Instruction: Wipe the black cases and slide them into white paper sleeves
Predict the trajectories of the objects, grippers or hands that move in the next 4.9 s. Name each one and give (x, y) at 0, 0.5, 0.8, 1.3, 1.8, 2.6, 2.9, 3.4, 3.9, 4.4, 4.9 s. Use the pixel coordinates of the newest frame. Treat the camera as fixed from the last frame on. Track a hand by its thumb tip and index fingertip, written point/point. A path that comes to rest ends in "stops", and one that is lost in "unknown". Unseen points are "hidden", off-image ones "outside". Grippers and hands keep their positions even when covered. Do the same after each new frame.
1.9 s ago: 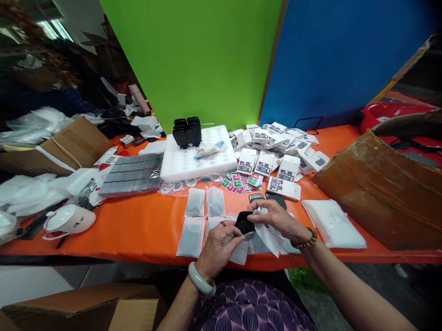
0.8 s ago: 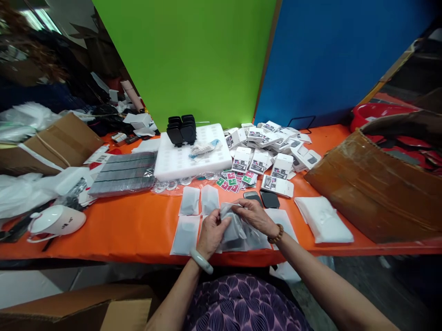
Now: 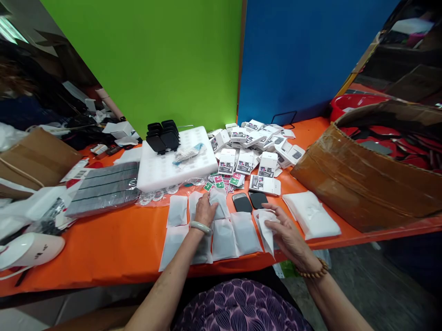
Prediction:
white paper sleeve: (267, 230) (236, 233) (231, 235) (232, 258) (233, 249) (235, 246) (226, 252) (230, 263) (228, 264) (228, 259) (228, 258)
black case: (242, 202) (242, 202) (242, 202) (242, 202) (240, 203) (234, 200) (229, 217) (230, 222) (226, 223) (225, 221) (224, 220)
left hand: (216, 203)/(213, 195) (230, 224)/(228, 228) (227, 231)/(225, 228) (223, 229)/(221, 238) (227, 243)/(226, 249) (228, 239)/(231, 241) (229, 238)/(230, 242) (230, 236)/(224, 241) (227, 232)/(218, 237) stops
right hand: (264, 219)/(263, 206) (230, 230)/(232, 210) (233, 226)/(236, 230) (233, 233)/(244, 244) (247, 210)/(242, 205) (237, 198)/(238, 187) (231, 215)/(232, 204) (230, 221)/(235, 213) (235, 239)/(235, 217) (234, 230)/(241, 230) (235, 228)/(235, 230)

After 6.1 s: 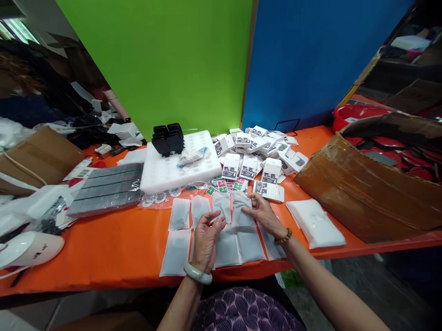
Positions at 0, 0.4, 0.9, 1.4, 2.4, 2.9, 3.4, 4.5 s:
white paper sleeve: hidden hidden hidden hidden (298, 267) (303, 306) outside (263, 274)
left hand: (223, 218)/(219, 216) (223, 222)/(220, 221) (234, 221)/(232, 221) (240, 222)/(237, 222) (301, 262)/(297, 267) (320, 297)/(307, 292) (328, 321)/(305, 304) (258, 243)/(245, 247)
right hand: (242, 209)/(244, 201) (241, 204)/(241, 195) (318, 210)/(315, 213) (319, 215)/(318, 217) (309, 280)/(309, 285) (314, 304)/(316, 289) (323, 313)/(317, 318) (268, 243)/(271, 251)

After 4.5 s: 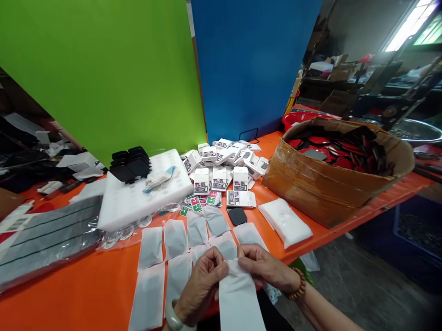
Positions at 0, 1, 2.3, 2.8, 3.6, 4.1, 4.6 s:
black case: (237, 216) (237, 216) (233, 258) (243, 272) (252, 272) hidden hidden
white paper sleeve: (239, 299) (229, 265) (238, 297) (256, 325) (261, 316) (248, 298) (236, 212)
small white printed box: (241, 199) (233, 150) hidden hidden hidden hidden hidden
left hand: (229, 263)/(220, 271) (228, 267)/(229, 271) (233, 283)/(235, 289) (248, 293)/(242, 298) (252, 297)/(250, 303) (237, 273)/(232, 280) (184, 292)/(186, 284)
right hand: (240, 261)/(246, 267) (229, 163)/(230, 145) (234, 261)/(228, 246) (243, 273)/(245, 261) (270, 288)/(276, 291) (246, 297)/(242, 269) (233, 207)/(236, 203)

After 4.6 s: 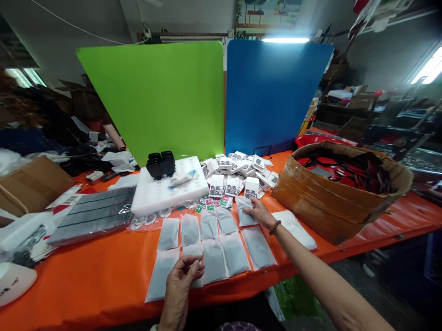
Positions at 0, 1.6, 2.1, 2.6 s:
white paper sleeve: (246, 211) hidden hidden (237, 219)
white lidded mug: (14, 282) (14, 282) (14, 282) (1, 290)
left hand: (200, 260)/(200, 259) outside outside outside

